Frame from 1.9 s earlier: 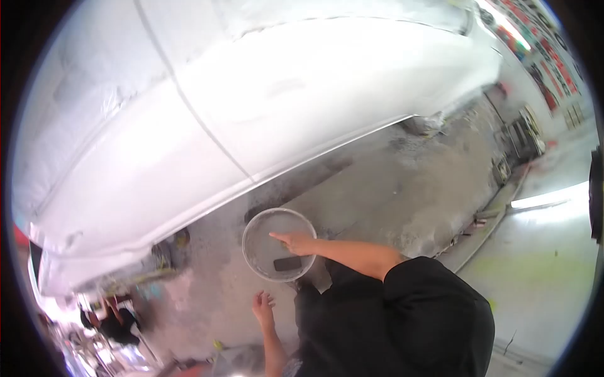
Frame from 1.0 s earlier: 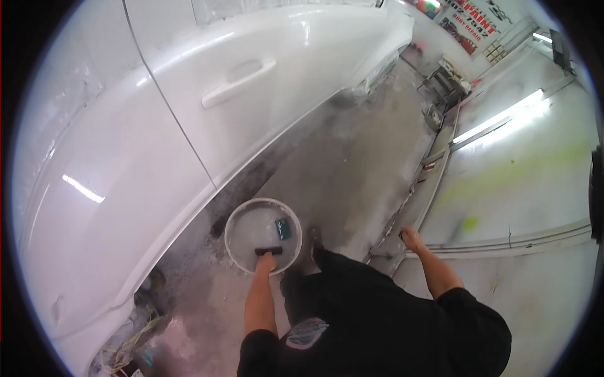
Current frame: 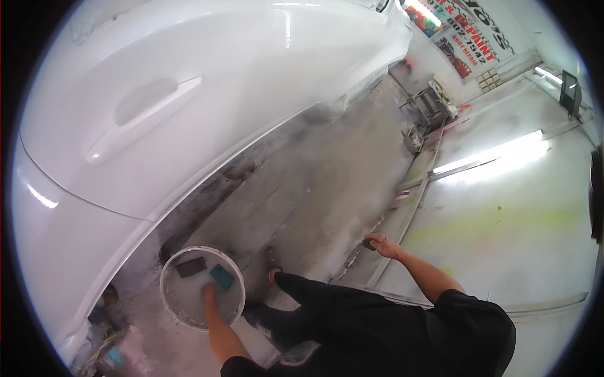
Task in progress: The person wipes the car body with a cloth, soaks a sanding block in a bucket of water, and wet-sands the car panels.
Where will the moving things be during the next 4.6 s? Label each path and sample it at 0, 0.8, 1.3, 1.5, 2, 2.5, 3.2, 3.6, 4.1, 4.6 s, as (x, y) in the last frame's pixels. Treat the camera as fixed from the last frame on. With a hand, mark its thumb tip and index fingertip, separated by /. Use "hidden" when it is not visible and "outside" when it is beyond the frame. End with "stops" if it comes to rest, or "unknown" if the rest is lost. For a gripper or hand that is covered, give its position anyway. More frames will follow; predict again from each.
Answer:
yellow cloth: hidden hidden (220, 294) (214, 297) (219, 298) (212, 297) (193, 21) (337, 13) (390, 35) (400, 39)
small sanding block wrapped in sandpaper: (369, 244) (366, 272) (358, 274) (360, 271) (365, 256) (370, 229) (376, 253) (378, 259) (406, 201) (399, 201)
left hand: (214, 282)/(212, 281) (220, 289)/(218, 288) (226, 299)/(216, 293) (217, 296)/(216, 292) (218, 297)/(213, 294) (202, 298)/(200, 293) (196, 42)/(204, 5) (329, 25)/(346, 11) (385, 41)/(395, 34) (398, 41)/(405, 38)
right hand: (371, 243)/(365, 236) (369, 273)/(363, 266) (361, 271)/(356, 265) (362, 271)/(358, 264) (369, 253)/(365, 245) (372, 224)/(367, 219) (379, 246)/(376, 240) (382, 251)/(380, 247) (410, 199)/(407, 197) (403, 198)/(400, 198)

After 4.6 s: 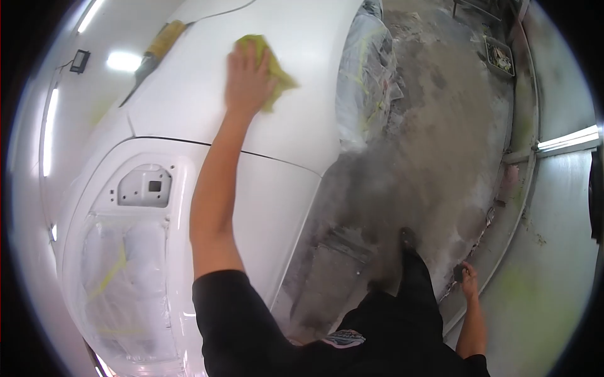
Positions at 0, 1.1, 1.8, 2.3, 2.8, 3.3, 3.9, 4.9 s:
yellow cloth: (264, 68) (217, 208) (259, 139) (318, 122) (206, 226) stops
small sanding block wrapped in sandpaper: (459, 272) (422, 223) (431, 262) (444, 267) (371, 202) (285, 131) (317, 59) (283, 115)
left hand: (267, 76)/(267, 49) (212, 223)/(218, 203) (255, 151)/(264, 128) (309, 138)/(321, 126) (203, 244)/(209, 228) (202, 245)/(208, 235) stops
right hand: (464, 268)/(464, 261) (426, 216)/(424, 212) (434, 256)/(435, 252) (449, 262)/(449, 257) (379, 189)/(373, 185) (267, 143)/(279, 120) (296, 68)/(312, 50) (269, 115)/(283, 92)

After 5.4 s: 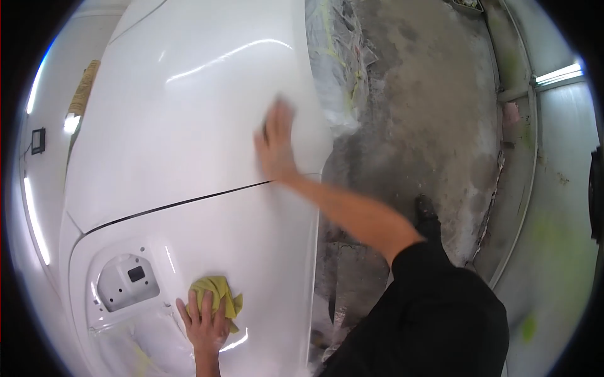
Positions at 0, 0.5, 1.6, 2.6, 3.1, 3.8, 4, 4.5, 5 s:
yellow cloth: (215, 298) (215, 298) (215, 298) (216, 298) (216, 298) (215, 297) (225, 176) (315, 50) (317, 241)
small sanding block wrapped in sandpaper: (280, 111) (280, 23) (282, 134) (277, 4) (273, 34) (289, 53) (351, 126) (431, 177) (477, 215)
left hand: (216, 313)/(218, 302) (219, 312)/(220, 300) (218, 311)/(219, 299) (220, 316)/(219, 302) (218, 314)/(220, 302) (221, 305)/(214, 290) (231, 197)/(227, 168) (313, 64)/(317, 45) (323, 256)/(323, 246)
right hand: (255, 130)/(274, 100) (256, 34)/(267, 14) (258, 154)/(276, 125) (256, 11)/outside (250, 55)/(266, 28) (269, 78)/(279, 56) (360, 131)/(354, 119) (502, 243)/(501, 245) (483, 210)/(479, 201)

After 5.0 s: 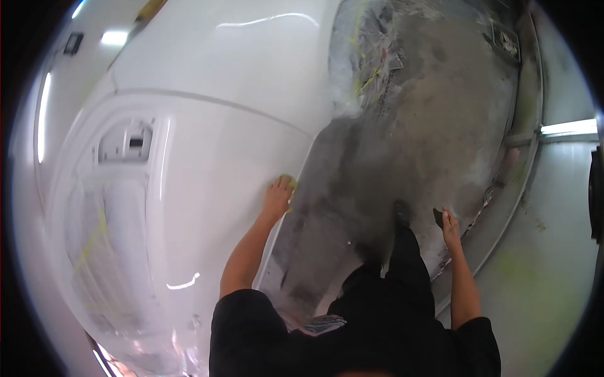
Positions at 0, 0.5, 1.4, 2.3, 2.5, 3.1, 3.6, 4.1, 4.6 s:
yellow cloth: (287, 185) (283, 316) (271, 343) (285, 333) (287, 330) hidden hidden (281, 327) (281, 327)
small sanding block wrapped in sandpaper: (439, 218) (399, 254) (326, 265) (289, 321) (285, 328) (299, 313) (281, 293) (287, 281) (293, 276)
left hand: (287, 199)/(290, 191) (288, 318)/(285, 312) (272, 344)/(271, 342) (285, 333)/(285, 331) (284, 330)/(286, 329) (193, 333)/(197, 328) (189, 342)/(189, 340) (179, 312)/(172, 319) (178, 334)/(182, 338)
right hand: (445, 213)/(445, 207) (393, 247)/(399, 240) (313, 263)/(318, 257) (285, 322)/(285, 316) (283, 329)/(282, 323) (295, 313)/(294, 306) (276, 293)/(276, 287) (281, 281)/(282, 276) (286, 277)/(288, 271)

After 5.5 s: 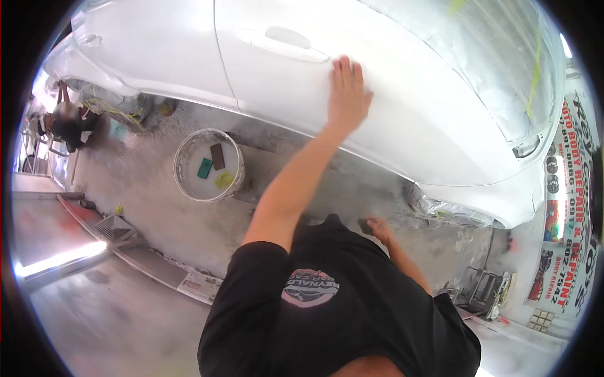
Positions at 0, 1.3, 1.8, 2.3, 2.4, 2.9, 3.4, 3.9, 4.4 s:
yellow cloth: (224, 179) (224, 179) (224, 179) (224, 179) (224, 179) (224, 179) (224, 179) (224, 179) (226, 164)
small sanding block wrapped in sandpaper: (366, 226) (300, 189) (205, 177) (207, 182) (214, 184) (263, 189) (262, 229) (267, 229) (270, 230)
left hand: (372, 94)/(355, 65) (280, 179)/(278, 171) (202, 172)/(205, 175) (202, 180)/(206, 181) (199, 186)/(204, 185) (199, 173)/(201, 171) (224, 193)/(223, 192) (220, 191)/(219, 192) (225, 178)/(228, 183)
right hand: (368, 221)/(364, 218) (307, 182)/(302, 176) (207, 173)/(206, 169) (208, 174)/(204, 169) (220, 175)/(215, 170) (262, 194)/(265, 181) (263, 233)/(267, 225) (269, 233)/(271, 224) (273, 235)/(272, 227)

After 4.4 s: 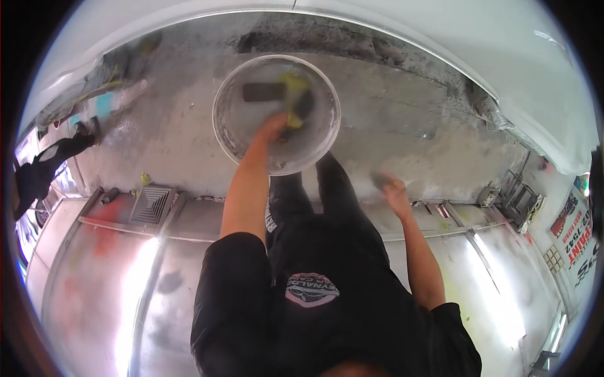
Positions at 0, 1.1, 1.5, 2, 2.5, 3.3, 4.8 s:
yellow cloth: (294, 96) (281, 93) (281, 93) (281, 93) (281, 93) (281, 93) hidden
small sanding block wrapped in sandpaper: (380, 181) (387, 140) (373, 118) (338, 123) (301, 130) (312, 104) (255, 171)
gray sandpaper sheet: hidden (290, 139) (284, 135) (285, 138) (282, 131) (294, 126) (240, 170)
left hand: (295, 113)/(298, 116) (273, 126)/(274, 118) (263, 127)/(265, 119) (265, 135)/(266, 127) (263, 124)/(265, 116) (282, 119)/(280, 118) (226, 160)/(213, 158)
right hand: (386, 188)/(381, 175) (387, 140)/(384, 129) (376, 123)/(370, 110) (343, 157)/(341, 131) (311, 134)/(298, 114) (306, 108)/(308, 95) (251, 181)/(249, 163)

